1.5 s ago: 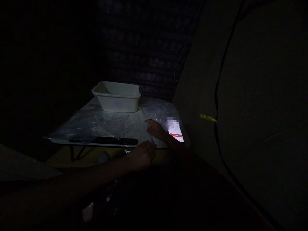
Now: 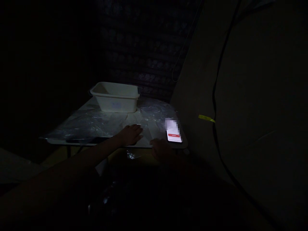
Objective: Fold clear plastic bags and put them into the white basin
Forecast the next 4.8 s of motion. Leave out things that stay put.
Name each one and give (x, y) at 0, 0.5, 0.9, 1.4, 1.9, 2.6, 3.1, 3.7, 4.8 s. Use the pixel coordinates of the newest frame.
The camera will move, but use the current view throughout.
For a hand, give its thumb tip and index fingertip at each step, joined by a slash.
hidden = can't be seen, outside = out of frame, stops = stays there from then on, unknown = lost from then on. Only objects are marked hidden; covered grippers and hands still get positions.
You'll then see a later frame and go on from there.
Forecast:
clear plastic bag: (143, 137) (144, 137) (144, 135) (142, 134) (137, 134) (135, 134) (137, 134) (141, 135) (141, 138)
left hand: (142, 137)/(143, 131) (144, 135)/(148, 128) (146, 138)/(147, 127) (136, 126)/(135, 119) (123, 131)/(120, 138) (127, 124)/(127, 126) (130, 123)/(132, 128) (122, 144)/(133, 134) (128, 144)/(130, 140)
right hand: (154, 148)/(150, 144) (153, 139)/(150, 134) (147, 151)/(148, 139) (153, 144)/(149, 142) (143, 139)/(145, 130) (132, 139)/(133, 132) (133, 136)/(131, 130) (154, 129)/(147, 124) (153, 141)/(149, 141)

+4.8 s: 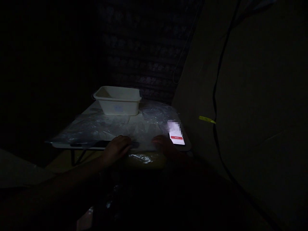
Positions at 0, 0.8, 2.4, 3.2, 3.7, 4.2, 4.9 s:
clear plastic bag: (143, 141) (143, 139) (145, 134) (144, 135) (144, 134) stops
left hand: (131, 147)/(133, 143) (130, 140)/(130, 140) (144, 143)/(140, 134) (148, 141)/(145, 132) (147, 141)/(138, 130) (147, 142)/(142, 132) (147, 147)/(149, 148)
right hand: (156, 144)/(151, 144) (157, 139)/(153, 137) (151, 132)/(151, 131) (145, 136)/(143, 130) (148, 135)/(149, 128) (147, 136)/(148, 128) (155, 125)/(154, 122)

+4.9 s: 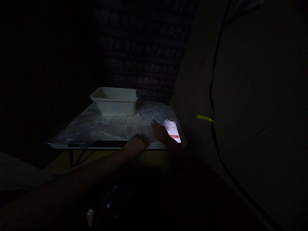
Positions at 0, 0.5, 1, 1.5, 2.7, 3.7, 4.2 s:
clear plastic bag: (142, 132) (139, 127) (137, 135) (138, 133) (137, 136) (141, 136) (140, 134)
left hand: (144, 146)/(145, 148) (129, 118)/(131, 119) (132, 130)/(133, 130) (130, 129)/(130, 128) (134, 141)/(137, 133) (137, 148)/(136, 132) (134, 133)/(137, 130)
right hand: (151, 125)/(151, 121) (160, 116)/(150, 119) (148, 130)/(145, 129) (150, 131)/(147, 128) (136, 136)/(134, 129) (150, 138)/(154, 135) (147, 132)/(147, 133)

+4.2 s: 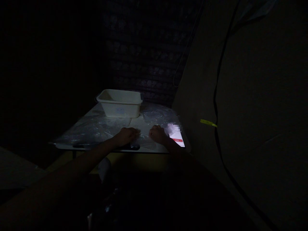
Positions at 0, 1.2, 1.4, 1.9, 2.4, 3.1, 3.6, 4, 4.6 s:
clear plastic bag: (144, 137) (142, 127) (144, 128) (143, 132) (144, 136) (144, 138) (143, 135) stops
left hand: (138, 135)/(140, 133) (142, 129)/(141, 127) (141, 129)/(139, 128) (139, 131)/(143, 129) (148, 149)/(146, 132) (148, 152)/(146, 134) (137, 132)/(138, 126) (135, 128)/(137, 126) (141, 128)/(139, 131)
right hand: (151, 135)/(150, 136) (145, 129)/(147, 130) (147, 129)/(149, 131) (150, 132)/(147, 128) (144, 135)/(144, 129) (142, 142)/(142, 134) (148, 144)/(145, 138) (147, 138)/(146, 139) (145, 131)/(144, 131)

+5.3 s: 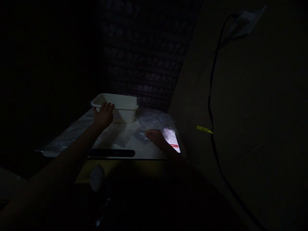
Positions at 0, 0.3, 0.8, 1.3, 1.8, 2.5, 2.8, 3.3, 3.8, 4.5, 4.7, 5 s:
clear plastic bag: (142, 135) (141, 136) (123, 121) (125, 120) (125, 118) hidden hidden hidden hidden hidden hidden hidden
clear plastic bag: (121, 135) (121, 135) (121, 135) (121, 135) (121, 135) (121, 135) (121, 135) (126, 133) (137, 132) (145, 126) (145, 127) (143, 129)
left hand: (112, 114)/(115, 105) (110, 118)/(112, 117) (110, 130)/(115, 129) (113, 130)/(116, 130) (110, 125)/(114, 122) (118, 120)/(116, 106) (119, 121)/(115, 105) (130, 129)/(133, 123) (131, 129)/(132, 129) (141, 124)/(141, 117) (140, 123)/(140, 123) (133, 121)/(133, 122)
right hand: (146, 135)/(145, 137) (145, 134)/(143, 135) (131, 119)/(127, 119) (128, 116)/(127, 116) (147, 105)/(142, 103) (142, 130)/(140, 131) (132, 132)/(136, 132) (134, 127)/(134, 128) (145, 124)/(145, 125) (147, 123)/(146, 126) stops

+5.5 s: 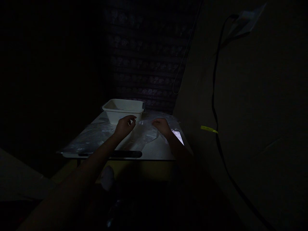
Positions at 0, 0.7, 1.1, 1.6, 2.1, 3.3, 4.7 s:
clear plastic bag: (145, 134) (142, 137) (145, 137) (147, 137) (146, 136) (131, 138) (137, 137)
left hand: (135, 122)/(136, 118) (132, 122)/(133, 121) (137, 129)/(136, 114) (140, 127)/(142, 127) (136, 122)/(137, 122) unknown
right hand: (153, 124)/(150, 124) (153, 124)/(150, 124) (152, 122)/(150, 122) (149, 125)/(147, 121) (157, 123)/(154, 122) (146, 142)/(149, 142) (146, 133)/(144, 134)

